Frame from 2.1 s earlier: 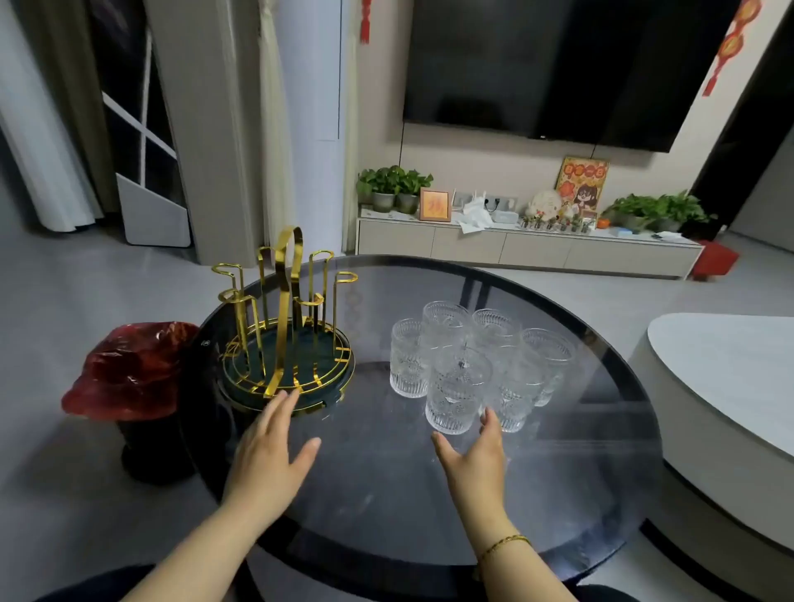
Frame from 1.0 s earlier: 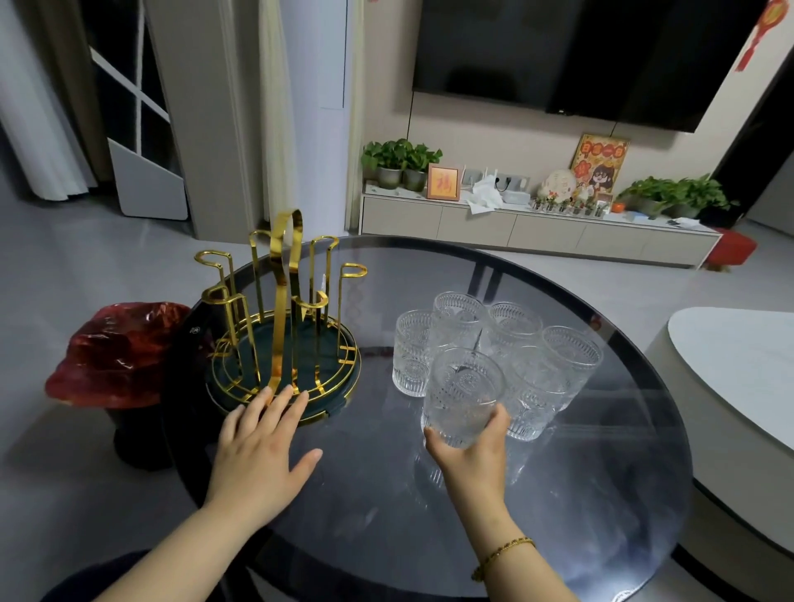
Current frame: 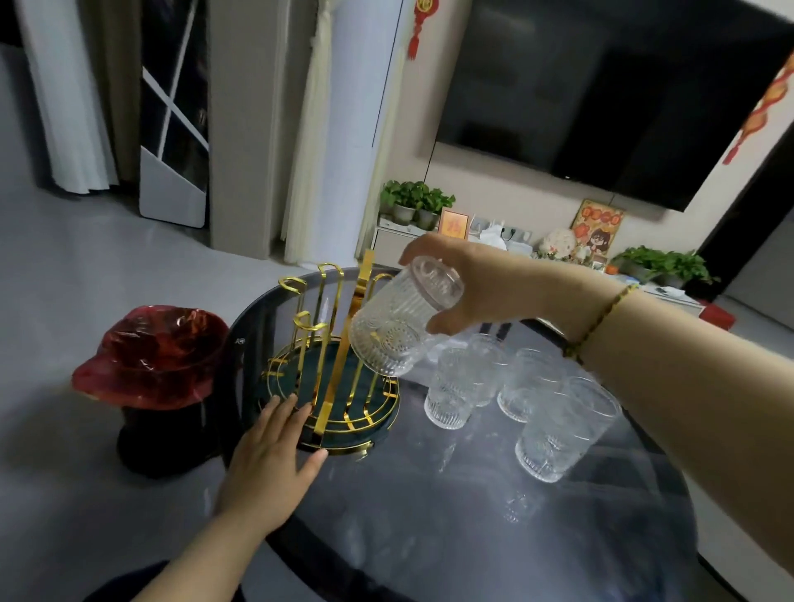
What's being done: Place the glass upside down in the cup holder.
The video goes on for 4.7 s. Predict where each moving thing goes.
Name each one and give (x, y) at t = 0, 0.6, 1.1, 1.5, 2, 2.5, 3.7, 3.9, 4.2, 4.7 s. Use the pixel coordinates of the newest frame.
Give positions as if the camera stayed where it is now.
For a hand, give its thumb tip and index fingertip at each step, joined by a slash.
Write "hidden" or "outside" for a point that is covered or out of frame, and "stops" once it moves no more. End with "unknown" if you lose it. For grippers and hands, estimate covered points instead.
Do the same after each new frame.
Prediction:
clear ribbed glass: (403, 318) (372, 358) (375, 368) stops
clear ribbed glass: (552, 441) (552, 441) (552, 441) (552, 441) (552, 441) (559, 434) (522, 317) (491, 307) (448, 298) (420, 312)
left hand: (329, 436)/(308, 389) (319, 447)/(303, 383) (327, 443)/(307, 393) (336, 433)/(305, 410) (431, 505)/(419, 482) (448, 522)/(427, 517) (341, 325)/(336, 276) (338, 331)/(345, 291) (332, 336)/(345, 296) (310, 371)/(332, 320)
right hand: (424, 326)/(396, 255) (378, 359)/(357, 302) (377, 363)/(356, 309) (387, 360)/(377, 299) (567, 418)/(586, 401) (526, 451)/(582, 444) (523, 359)/(532, 296) (496, 327)/(496, 273) (459, 318)/(445, 264) (423, 323)/(405, 271)

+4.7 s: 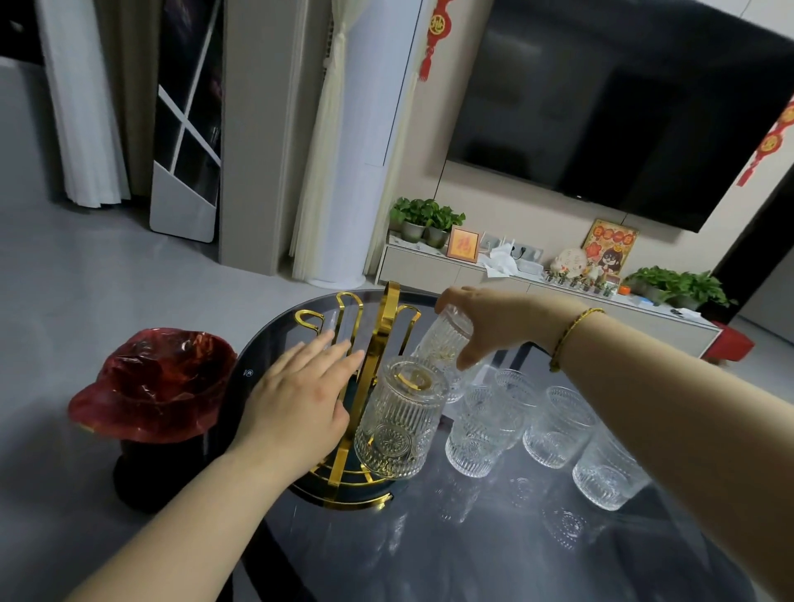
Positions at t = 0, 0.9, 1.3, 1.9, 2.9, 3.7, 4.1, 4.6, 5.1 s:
clear ribbed glass: (447, 351) (426, 359) (436, 367) (439, 373) stops
clear ribbed glass: (612, 470) (612, 470) (612, 470) (612, 470) (617, 462) (664, 396) (553, 291) (449, 261) (418, 296)
left hand: (326, 418)/(352, 361) (332, 401)/(358, 350) (350, 376)/(366, 320) (495, 559)/(506, 515) (505, 561)/(479, 540) (512, 528)/(500, 517) (383, 382)/(353, 346) (360, 359)/(352, 355) (359, 362)/(352, 353)
right hand: (452, 365)/(431, 306) (429, 381)/(413, 320) (451, 379)/(436, 317) (627, 458)/(645, 427) (589, 473)/(637, 481) (643, 416)/(661, 387) (546, 313)/(574, 286) (457, 264)/(461, 209) (413, 298)/(411, 248)

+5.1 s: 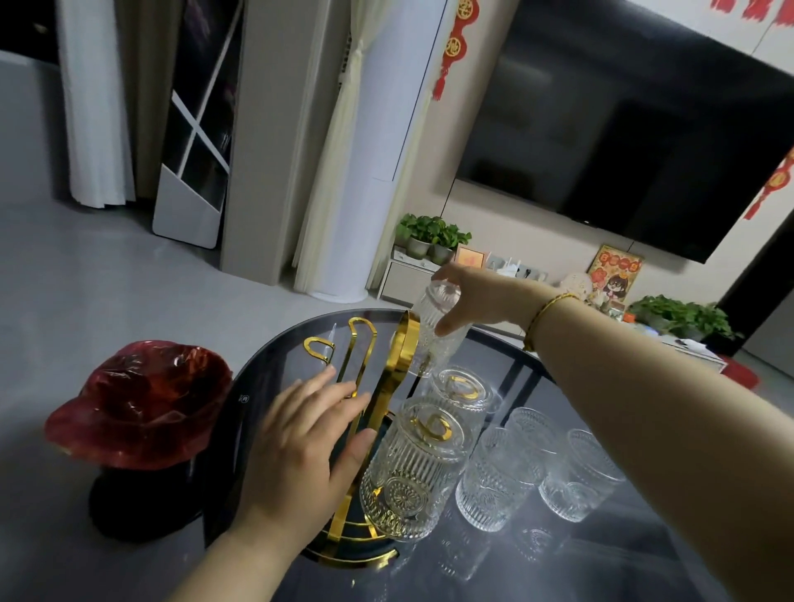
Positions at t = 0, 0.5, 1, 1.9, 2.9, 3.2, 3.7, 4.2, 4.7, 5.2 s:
clear ribbed glass: (435, 328) (416, 362) (418, 357) (428, 360) stops
clear ribbed glass: (581, 475) (581, 475) (581, 475) (581, 475) (583, 474) (617, 474) (644, 385) (470, 255) (369, 300) (357, 342)
left hand: (376, 411)/(364, 393) (377, 406)/(370, 389) (377, 406)/(370, 385) outside outside outside/(474, 598) outside/(483, 586) (375, 419)/(346, 383) (351, 391)/(348, 393) (344, 388)/(350, 384)
right hand: (432, 331)/(429, 274) (418, 366)/(413, 310) (407, 366)/(413, 314) (552, 463)/(554, 422) (555, 483)/(599, 473) (589, 483)/(634, 468) (637, 407)/(658, 370) (467, 256)/(497, 217) (355, 301)/(361, 253) (343, 354)/(336, 300)

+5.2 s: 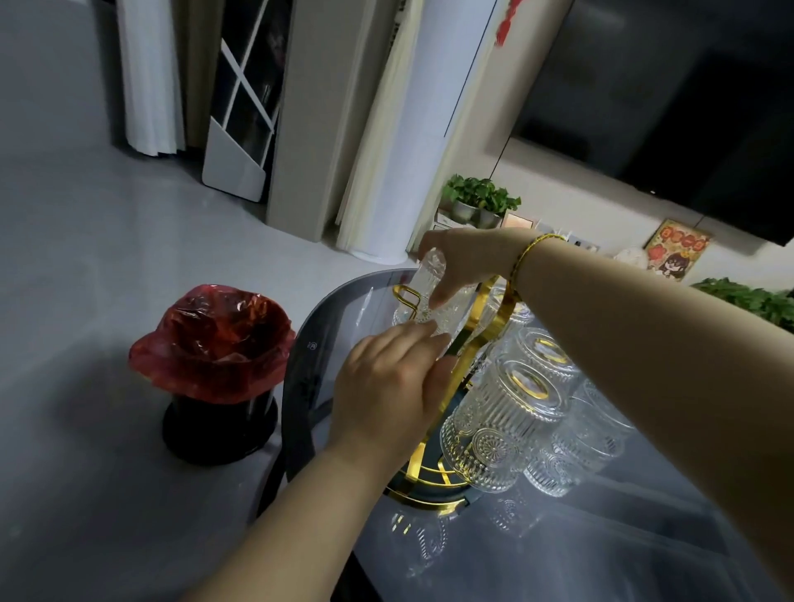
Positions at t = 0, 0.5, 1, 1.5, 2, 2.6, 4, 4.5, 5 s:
clear ribbed glass: (437, 298) (427, 304) (450, 315) stops
clear ribbed glass: (569, 451) (569, 451) (569, 451) (569, 451) (565, 444) (571, 450) (426, 266) (397, 315) (384, 323)
left hand: (452, 339)/(442, 337) (454, 338)/(441, 337) (449, 350)/(437, 337) (515, 530)/(457, 450) (500, 553)/(451, 550) (486, 587)/(457, 560) (473, 411)/(478, 327) (434, 422)/(471, 344) (418, 432)/(454, 359)
right hand: (424, 308)/(415, 253) (431, 316)/(416, 257) (441, 258)/(447, 212) (631, 385)/(659, 330) (541, 478)/(582, 451) (549, 480)/(589, 456) (438, 265)/(433, 195) (405, 328)/(387, 260) (402, 332)/(384, 266)

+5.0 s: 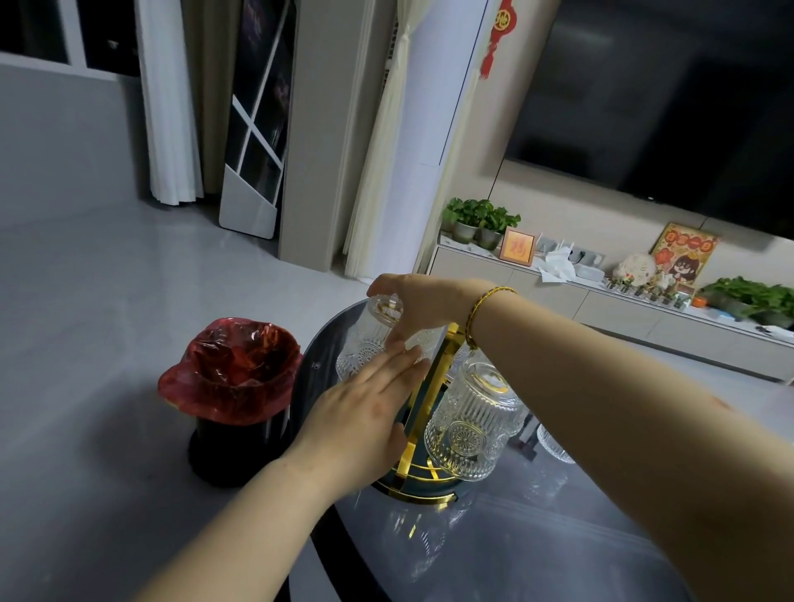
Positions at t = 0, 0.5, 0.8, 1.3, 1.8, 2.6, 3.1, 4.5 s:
clear ribbed glass: (555, 444) (555, 444) (555, 444) (582, 423) (578, 417) (631, 331) (436, 321) (391, 395)
left hand: (394, 426)/(422, 363) (431, 430)/(423, 346) (403, 462)/(352, 400) (413, 465)/(364, 407) (413, 465)/(363, 405) (418, 500)/(361, 428) (392, 493)/(362, 495) (381, 519)/(359, 494)
right hand: (382, 344)/(366, 289) (416, 283)/(415, 237) (566, 355)/(580, 323) (548, 448)/(613, 434) (546, 426)/(593, 425) (638, 403)/(606, 274) (444, 331)/(418, 247) (389, 400)/(377, 322)

